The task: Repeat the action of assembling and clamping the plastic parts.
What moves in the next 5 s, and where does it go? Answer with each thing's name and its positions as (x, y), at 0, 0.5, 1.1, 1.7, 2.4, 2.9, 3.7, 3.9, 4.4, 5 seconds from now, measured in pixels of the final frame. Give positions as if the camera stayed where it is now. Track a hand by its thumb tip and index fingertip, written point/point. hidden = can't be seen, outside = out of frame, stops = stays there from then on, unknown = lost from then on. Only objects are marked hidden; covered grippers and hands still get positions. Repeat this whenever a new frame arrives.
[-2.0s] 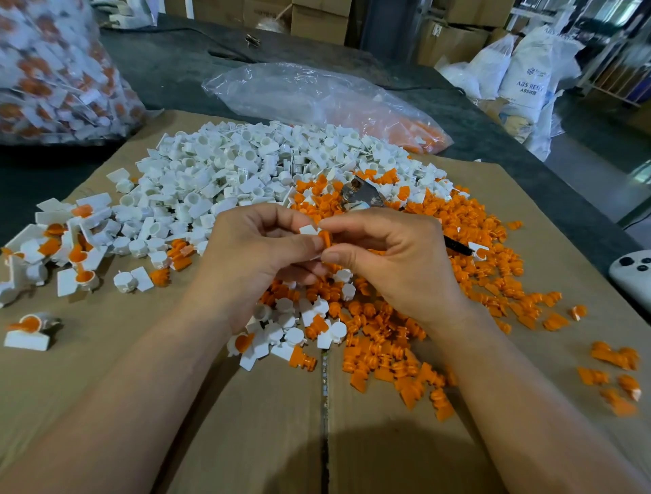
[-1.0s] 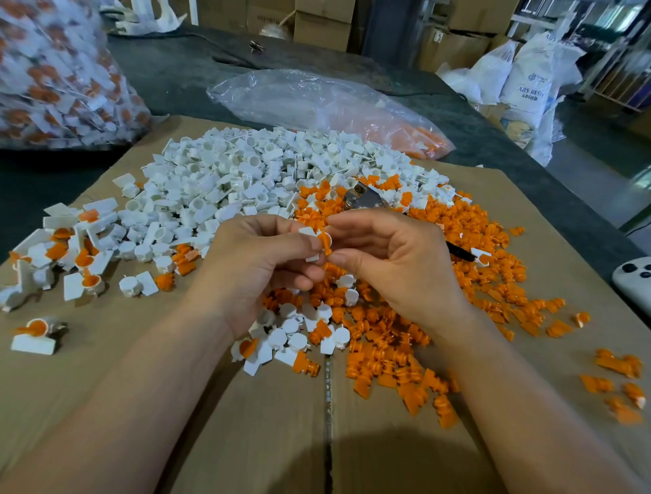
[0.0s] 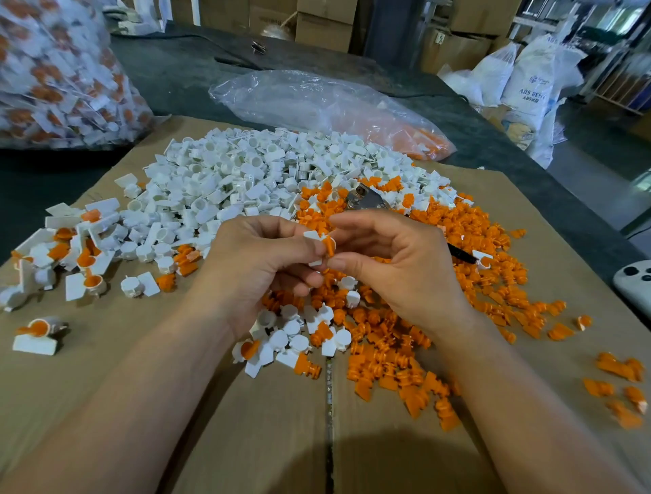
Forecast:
pliers with cloth-wrapped handle: (368, 202) (368, 202) (368, 202) (382, 230) (378, 209) (341, 225) (343, 232) (343, 233) (344, 236) (339, 239)
white and orange plastic assembly: (321, 244) (317, 242) (313, 240) (309, 238) (287, 198) (286, 191) (290, 196) (290, 198) (288, 203) (284, 204)
left hand: (332, 254)/(327, 250) (327, 256)/(321, 257) (321, 254)/(316, 255) (318, 249)/(309, 250) (295, 206)/(284, 203) (293, 201)/(284, 198) (298, 206)/(291, 200) (299, 207)/(291, 203) (297, 211)/(289, 207) (294, 212)/(286, 207)
right hand: (323, 257)/(328, 209) (343, 237)/(347, 209) (369, 275)/(403, 220) (383, 255)/(399, 222) (362, 228)/(372, 223) (341, 251)/(343, 203) (344, 255)/(351, 242) (343, 259)/(350, 248) (339, 260)/(347, 254) (337, 260)/(346, 256)

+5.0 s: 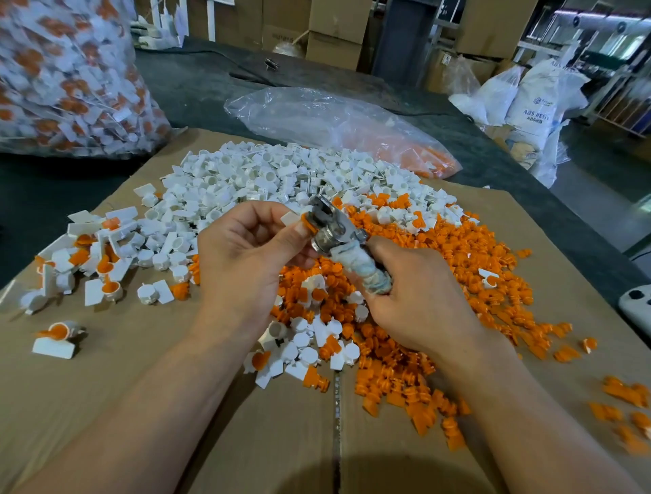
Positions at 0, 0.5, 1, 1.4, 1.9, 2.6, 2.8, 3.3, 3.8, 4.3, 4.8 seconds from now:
pliers with cloth-wrapped handle: (353, 255) (372, 239) (410, 231) (395, 248) (394, 250) (393, 252) (393, 253) (392, 253) (477, 286) stops
white and orange plastic assembly: (301, 220) (293, 218) (322, 241) (331, 252) (324, 247) (122, 198) (109, 207) hidden hidden hidden hidden
left hand: (311, 227)/(302, 222) (305, 223)/(298, 223) (313, 234)/(320, 226) (324, 242)/(339, 242) (317, 240)/(324, 234) (132, 216)/(156, 195) (130, 216)/(149, 202) (244, 221)/(247, 219) (255, 239)/(249, 239) (245, 252)/(251, 239) (264, 233)/(261, 215)
right hand: (347, 275)/(356, 270) (353, 257)/(378, 248) (387, 248)/(423, 245) (371, 265)/(411, 243) (368, 269)/(409, 232) (369, 269)/(410, 232) (371, 271)/(410, 230) (373, 271)/(409, 230) (381, 253)/(410, 223) (384, 250)/(401, 225) (381, 245)/(380, 239)

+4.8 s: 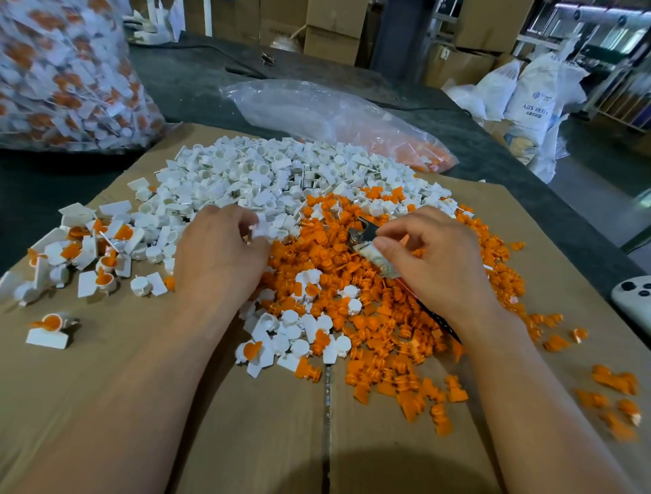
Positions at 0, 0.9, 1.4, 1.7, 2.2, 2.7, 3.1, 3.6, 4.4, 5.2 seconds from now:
white plastic housing: (256, 230) (323, 237) (320, 249) (327, 247) (327, 239) (334, 239) (334, 243) (321, 238) (318, 239) (321, 246)
orange plastic flap: (403, 241) (346, 241) (331, 252) (337, 248) (338, 242) (343, 245) (342, 247) (334, 246) (331, 250) (334, 254)
left hand: (257, 226)/(254, 209) (319, 254)/(324, 226) (339, 276)/(329, 236) (337, 259)/(340, 238) (334, 256)/(337, 233) (341, 247)/(343, 240) (337, 249)/(338, 247) (330, 244)/(329, 236) (329, 252)/(330, 245) (334, 258)/(331, 250)
right hand: (372, 237)/(372, 231) (348, 236)/(349, 229) (333, 246)/(336, 245) (338, 244)/(339, 246) (334, 246)/(334, 233) (342, 242)/(347, 263) (341, 245)/(351, 266) (326, 254)/(335, 256) (323, 266)/(333, 211) (326, 260)/(323, 232)

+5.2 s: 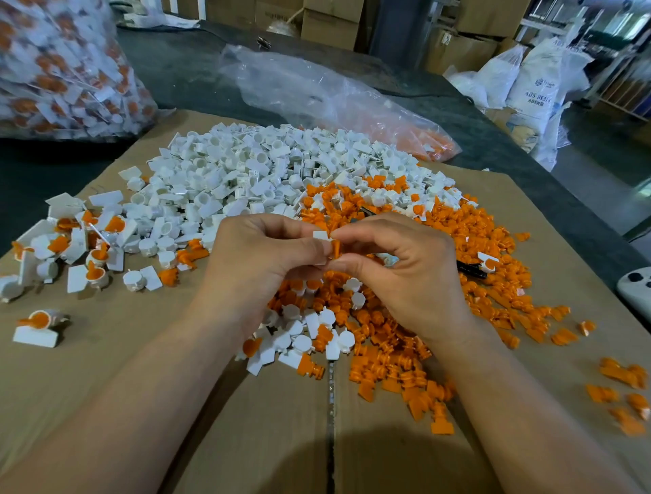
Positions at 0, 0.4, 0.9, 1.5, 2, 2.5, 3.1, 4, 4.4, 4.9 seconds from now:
pliers with cloth-wrapped handle: (387, 259) (387, 259) (387, 259) (387, 259) (387, 259) (387, 259) (387, 251) (409, 187) (339, 219) (340, 224)
white plastic housing: (322, 238) (314, 234) (319, 239) (323, 234) (319, 236) (307, 229) (304, 224) (287, 188) (271, 180) (274, 181)
orange plastic flap: (336, 247) (328, 242) (334, 245) (337, 244) (334, 246) (323, 237) (319, 232) (303, 193) (291, 185) (295, 189)
left hand: (336, 251)/(332, 243) (324, 247)/(315, 238) (336, 248)/(324, 242) (338, 249)/(331, 239) (331, 246)/(325, 243) (319, 239)/(314, 232) (318, 237)/(308, 227) (300, 203)/(295, 194) (291, 194)/(280, 183) (295, 197)/(294, 185)
right hand: (327, 253)/(325, 223) (333, 254)/(333, 218) (328, 251)/(328, 231) (332, 250)/(333, 229) (330, 252)/(329, 233) (389, 229)/(403, 203) (387, 286)/(408, 229) (383, 215)/(404, 229) (341, 248)/(349, 200) (343, 252)/(344, 220)

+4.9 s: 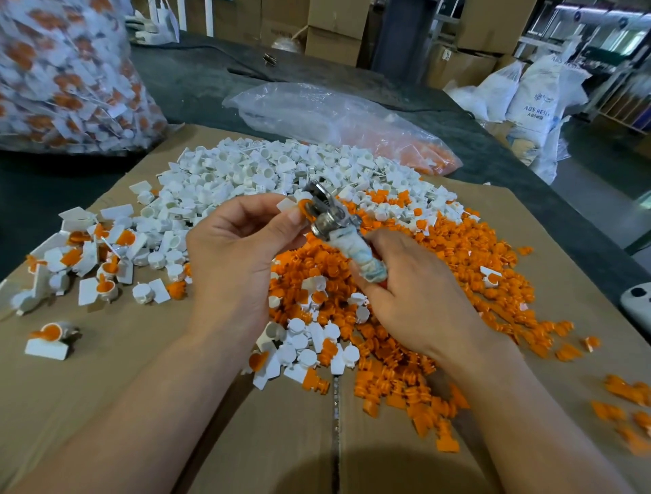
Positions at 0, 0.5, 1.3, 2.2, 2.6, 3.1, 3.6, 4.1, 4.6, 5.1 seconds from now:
pliers with cloth-wrapped handle: (349, 241) (346, 244) (335, 249) (419, 218) (412, 253) (411, 254) (410, 252) (409, 254) (402, 224) (402, 224)
white plastic housing: (290, 205) (287, 205) (280, 210) (292, 217) (166, 177) (107, 233) stops
orange plastic flap: (305, 208) (303, 208) (295, 213) (297, 208) (152, 173) (129, 198) (107, 222) stops
white plastic housing: hidden hidden hidden hidden hidden hidden hidden (267, 250) (325, 260) (331, 253)
left hand: (304, 214)/(303, 202) (303, 216)/(303, 204) (297, 215)/(291, 208) (287, 218)/(282, 213) (177, 184)/(188, 180) unknown
right hand: (348, 266)/(350, 235) (343, 269)/(358, 262) (337, 276)/(348, 266) (397, 243)/(431, 226) (393, 274)/(432, 249) (393, 277)/(431, 248) (393, 277)/(431, 243) (386, 275)/(425, 239) (401, 235)/(417, 217) (371, 273)/(361, 251)

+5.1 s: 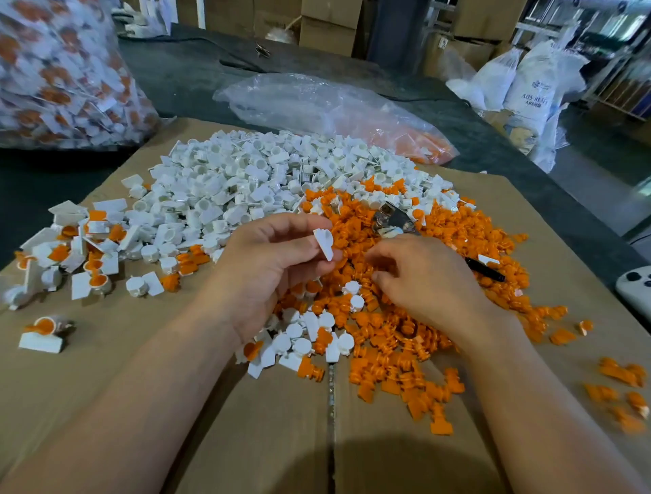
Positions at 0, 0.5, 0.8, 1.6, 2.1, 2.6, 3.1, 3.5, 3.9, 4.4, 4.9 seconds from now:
orange plastic flap: hidden (380, 243) (365, 236) (343, 241) (342, 244) (341, 247) (342, 247) (343, 245) (342, 243) (342, 237) (341, 243)
left hand: (319, 241)/(335, 228) (329, 247)/(336, 221) (332, 253)/(341, 226) (335, 254)/(339, 229) (334, 255)/(346, 235) (338, 254)/(343, 239) (338, 253)/(344, 242) (335, 252)/(346, 238) (336, 246)/(347, 232) (335, 243)/(344, 226) (339, 248)/(341, 233)
right hand: (365, 263)/(355, 241) (369, 245)/(364, 231) (349, 240)/(353, 214) (335, 246)/(335, 215) (337, 248)/(337, 209) (336, 253)/(333, 229) (338, 253)/(335, 231) (338, 252)/(339, 229) (339, 242)/(340, 229) (341, 236)/(342, 211) (339, 244)/(341, 213)

